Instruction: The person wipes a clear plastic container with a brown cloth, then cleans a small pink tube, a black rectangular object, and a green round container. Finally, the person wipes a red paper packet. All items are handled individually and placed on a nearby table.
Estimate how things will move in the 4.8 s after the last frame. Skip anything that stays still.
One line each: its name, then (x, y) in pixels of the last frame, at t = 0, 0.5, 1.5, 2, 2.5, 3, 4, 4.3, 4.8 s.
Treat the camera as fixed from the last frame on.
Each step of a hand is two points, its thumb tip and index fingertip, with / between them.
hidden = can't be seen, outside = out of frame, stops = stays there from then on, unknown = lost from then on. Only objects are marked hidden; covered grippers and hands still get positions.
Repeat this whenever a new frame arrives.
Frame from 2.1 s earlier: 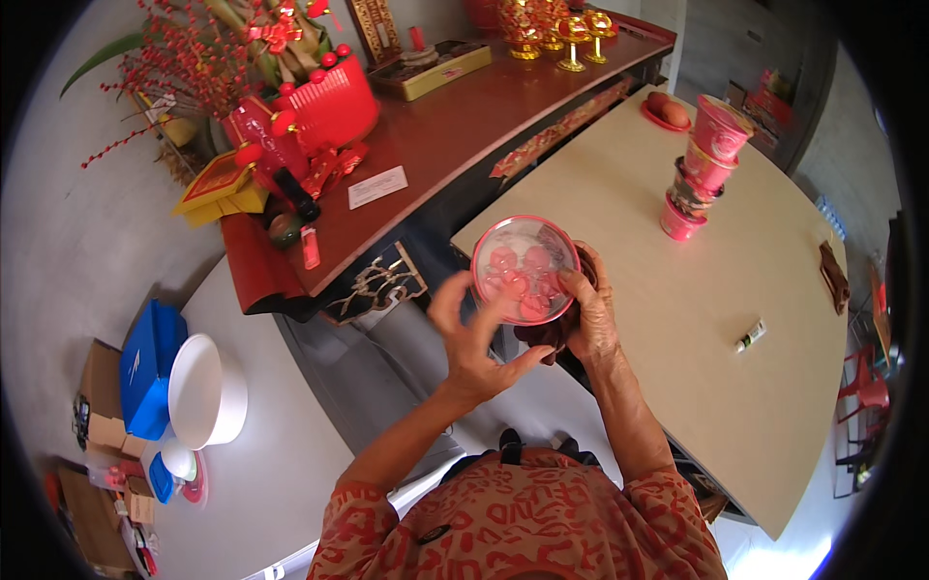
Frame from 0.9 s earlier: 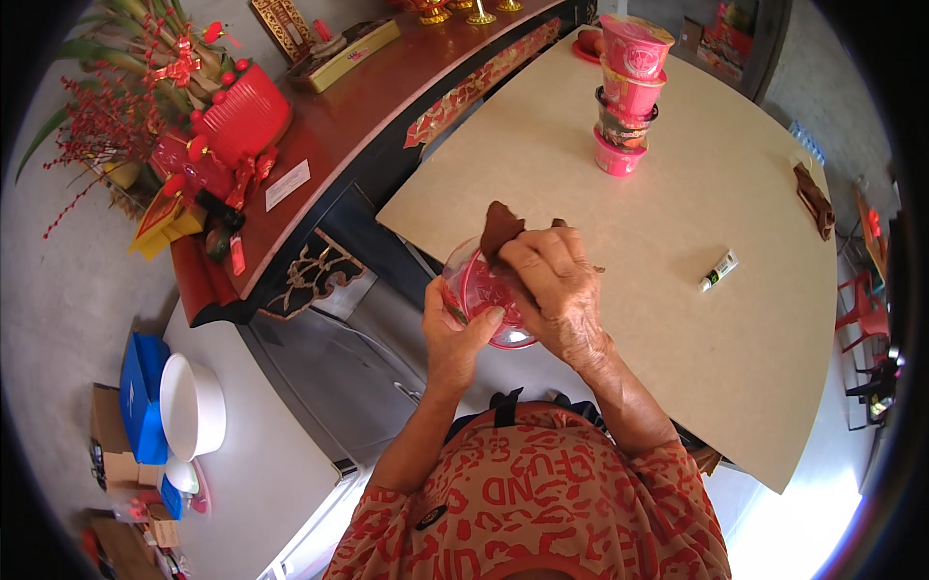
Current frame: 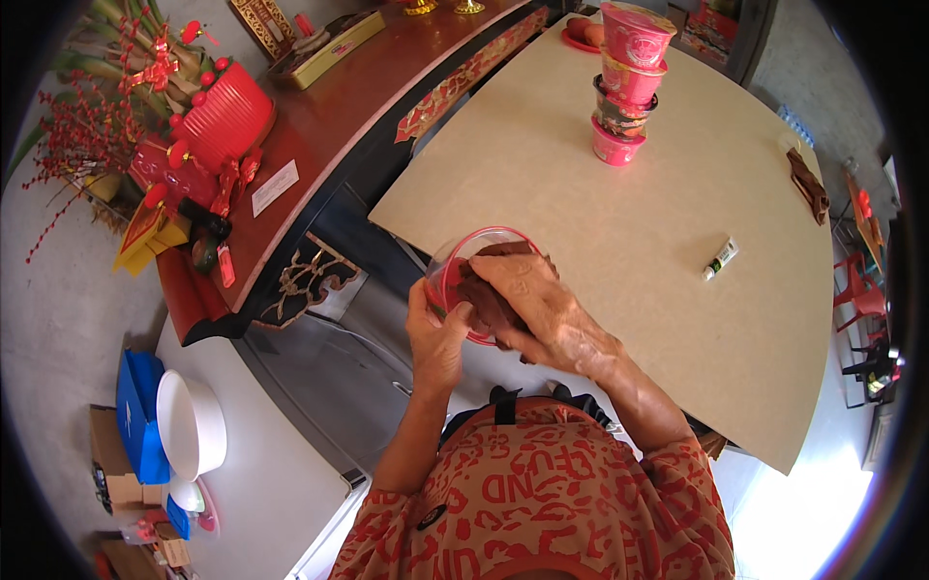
clear round plastic container with pink rim: (483, 283) (480, 287) (564, 295) (594, 274) (600, 270) (604, 273) stops
brown cloth: (496, 290) (506, 282) (577, 264) (616, 311) (609, 248) (615, 270) (618, 233) (612, 269) (649, 250)
left hand: (462, 301)/(447, 269) (469, 304)/(440, 275) (551, 277)/(546, 255) (561, 256)/(570, 256) (561, 252)/(576, 243) (556, 260)/(572, 255) (573, 264)/(569, 242) (560, 264)/(570, 244) (584, 269)/(571, 248)
right hand: (495, 332)/(478, 272) (512, 317)/(501, 277) (585, 274)/(584, 245) (626, 317)/(615, 304) (617, 263)/(615, 235) (624, 284)/(618, 259) (620, 243)/(630, 228) (612, 287)/(601, 268) (656, 262)/(658, 234)

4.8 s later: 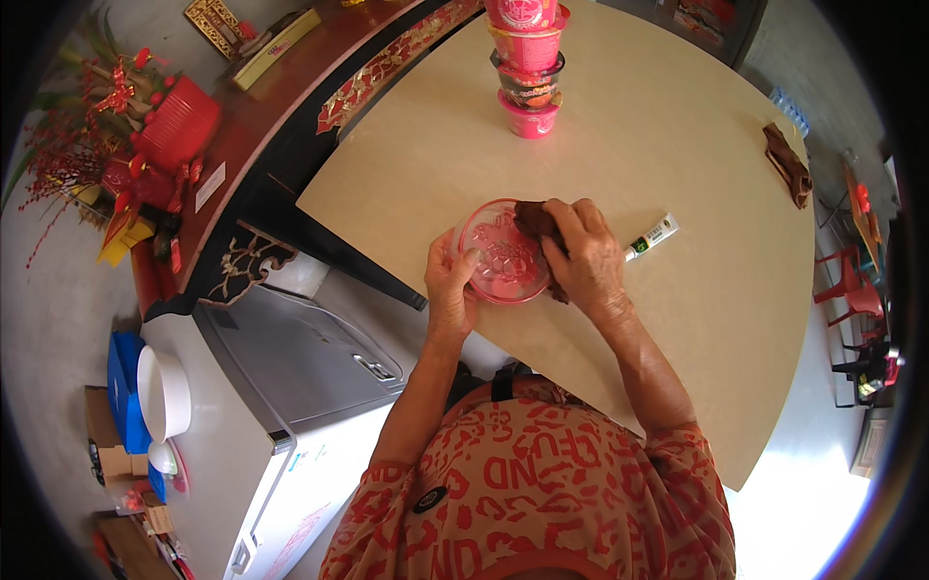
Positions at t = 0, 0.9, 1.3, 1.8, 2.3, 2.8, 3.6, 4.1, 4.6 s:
clear round plastic container with pink rim: (504, 252) (496, 261) (507, 257) (468, 242) (476, 250) (471, 262) (479, 253) (457, 253) (458, 256)
brown cloth: (540, 229) (503, 225) (509, 290) (504, 261) (514, 239) (520, 254) (545, 264) (515, 250) (511, 247)
left hand: (467, 250)/(466, 227) (456, 243)/(475, 225) (459, 247)/(472, 223) (439, 243)/(478, 219) (445, 248)/(477, 228) (441, 259)/(475, 226) (442, 242)/(462, 213) stops
right hand: (551, 242)/(549, 212) (510, 254)/(502, 221) (533, 315)/(510, 299) (501, 283)/(516, 258) (525, 236)/(532, 205) (528, 248)/(531, 219) (522, 268)/(558, 235) (508, 263)/(526, 235) (509, 271)/(520, 241)

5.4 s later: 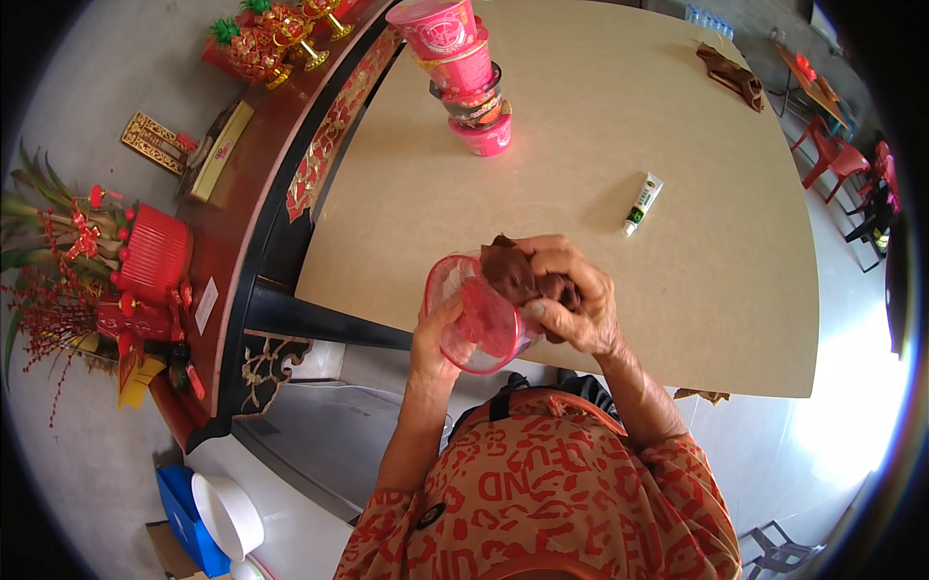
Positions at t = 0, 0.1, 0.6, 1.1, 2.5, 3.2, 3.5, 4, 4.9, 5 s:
clear round plastic container with pink rim: (478, 312) (472, 307) (502, 343) (489, 279) (488, 354) (420, 271) (437, 273) (436, 253) (462, 277) (465, 277)
brown cloth: (523, 278) (523, 293) (527, 286) (547, 263) (519, 286) (503, 307) (523, 253) (491, 287) (461, 235) (455, 243)
left hand: (454, 297)/(465, 265) (451, 290)/(461, 263) (494, 333)/(473, 260) (470, 296)/(480, 259) (481, 359)/(469, 284) (374, 283)/(412, 247) (393, 277)/(434, 247) (401, 264)/(442, 238) (427, 290)/(418, 270) (428, 290)/(420, 270)
right hand: (526, 309)/(533, 275) (524, 340)/(537, 304) (533, 306)/(527, 279) (529, 275)/(546, 249) (505, 295)/(495, 282) (499, 293)/(478, 287) (533, 242)/(519, 202) (491, 324)/(476, 283) (484, 264)/(458, 238) (481, 267)/(453, 243)

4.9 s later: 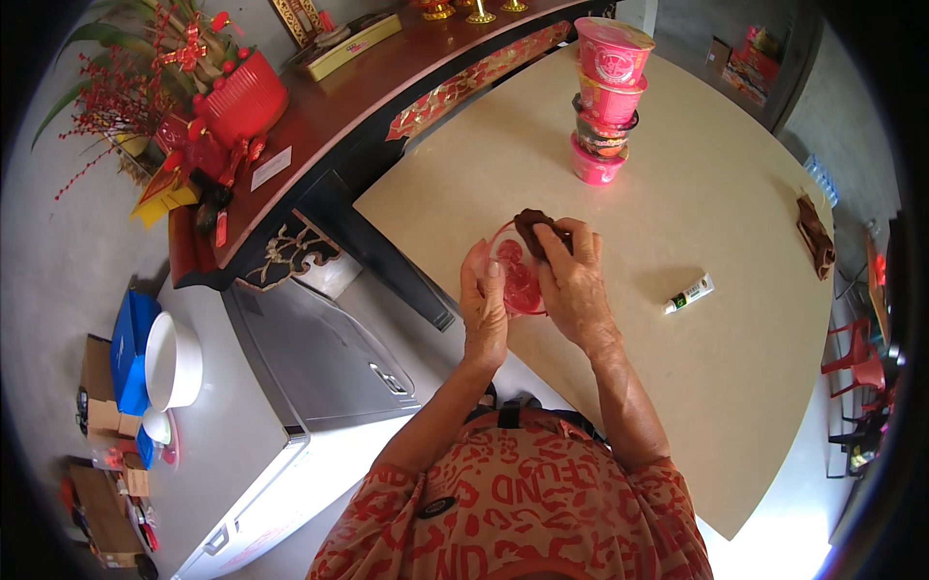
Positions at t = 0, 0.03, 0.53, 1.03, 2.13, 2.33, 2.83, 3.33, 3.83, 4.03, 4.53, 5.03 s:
clear round plastic container with pink rim: (520, 267) (522, 268) (494, 252) (357, 113) (306, 95) stops
brown cloth: (540, 232) (531, 235) (513, 308) (460, 273) (409, 63) (371, 96) (332, 128) (284, 183) (246, 210) (267, 223) (275, 211) (380, 235)
small pink tube-shaped lighter: (221, 229) (221, 229) (221, 229) (221, 229) (221, 229) (221, 229) (221, 229) (226, 221) (232, 214) (222, 220) (278, 214) (362, 210)
white paper slip: (270, 168) (270, 168) (270, 168) (270, 168) (270, 168) (270, 168) (286, 156) (280, 142) stops
left hand: (486, 260)/(484, 241) (487, 261)/(486, 241) (457, 251)/(448, 236) (304, 119)/(322, 118) (285, 96)/(282, 105) (262, 144)/(264, 137) (308, 169)/(292, 159) (246, 208)/(235, 199) (238, 226)/(225, 218) (224, 229)/(215, 218) (270, 222)/(280, 199) (355, 223)/(372, 210)
right hand: (545, 266)/(537, 232) (541, 267)/(531, 234) (534, 331)/(502, 312) (481, 291)/(459, 269) (415, 68)/(412, 56) (385, 101)/(368, 90) (348, 135)/(330, 122) (301, 184)/(283, 178) (264, 219)/(244, 208) (285, 230)/(261, 221) (288, 224)/(272, 204) (382, 233)/(369, 209)

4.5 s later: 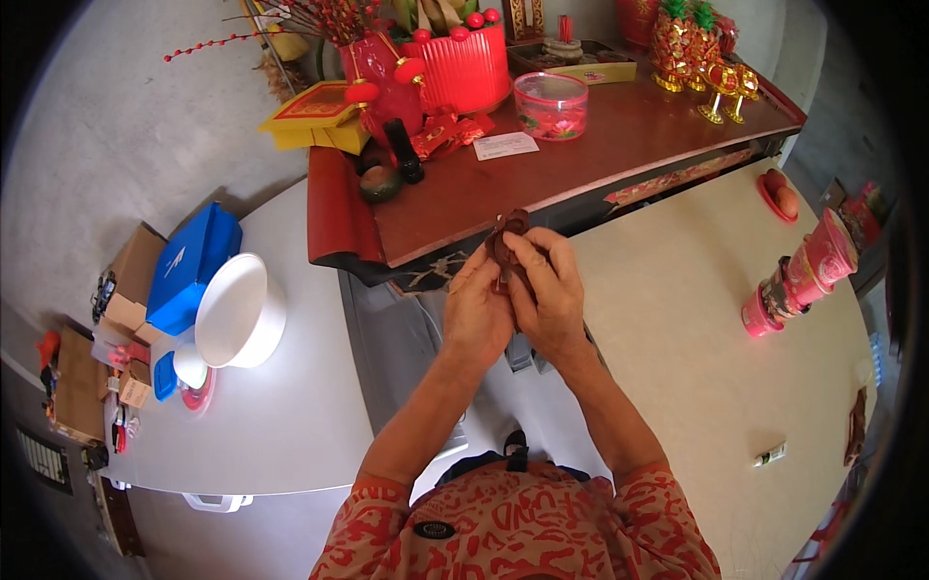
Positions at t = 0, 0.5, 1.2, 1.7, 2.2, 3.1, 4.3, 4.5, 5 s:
brown cloth: (509, 244) (622, 336) (673, 401) (599, 448) (483, 427) (465, 449) (474, 439) (474, 470) (503, 454)
small pink tube-shaped lighter: (497, 242) (610, 296) (638, 377) (569, 385) (444, 396) (464, 413) (462, 385) (458, 395) (459, 442)
left hand: (490, 249)/(509, 227) (596, 306)/(615, 298) (630, 366)/(635, 343) (563, 369)/(570, 357) (452, 386)/(466, 371) (445, 410)/(482, 408) (447, 367)/(481, 356) (446, 373)/(477, 370) (472, 438)/(481, 436)
right hand: (517, 267)/(515, 237) (620, 331)/(627, 306) (674, 385)/(680, 360) (596, 432)/(604, 406) (485, 445)/(490, 406) (454, 456)/(477, 435) (467, 439)/(485, 415) (474, 468)/(480, 446) (488, 452)/(489, 426)

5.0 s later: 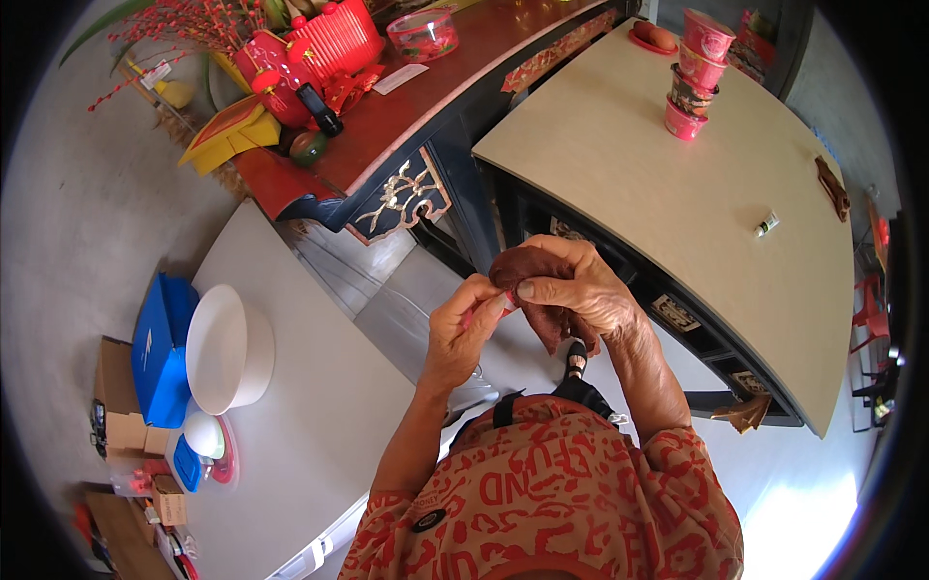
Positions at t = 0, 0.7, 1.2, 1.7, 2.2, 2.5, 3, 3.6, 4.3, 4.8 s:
brown cloth: (537, 287) (583, 289) (562, 329) (527, 310) (512, 287) (495, 329) (523, 281) (554, 290) (531, 286) (493, 325)
small pink tube-shaped lighter: (491, 307) (541, 306) (552, 280) (506, 274) (482, 281) (469, 285) (488, 292) (474, 288) (471, 302) (454, 294)
left hand: (500, 302)/(507, 298) (554, 305)/(546, 296) (550, 282)/(549, 273) (487, 276)/(519, 278) (467, 267)/(506, 262) (449, 269)/(479, 264) (464, 271)/(492, 248) (461, 285)/(478, 281) (455, 289)/(472, 282) (432, 282)/(451, 274)
right hand: (522, 289)/(508, 271) (575, 261)/(559, 252) (568, 300)/(556, 278) (515, 315)/(529, 285) (505, 304)/(512, 272) (489, 341)/(486, 317) (518, 290)/(520, 259) (543, 310)/(537, 278) (520, 279)/(507, 262) (477, 332)/(481, 302)

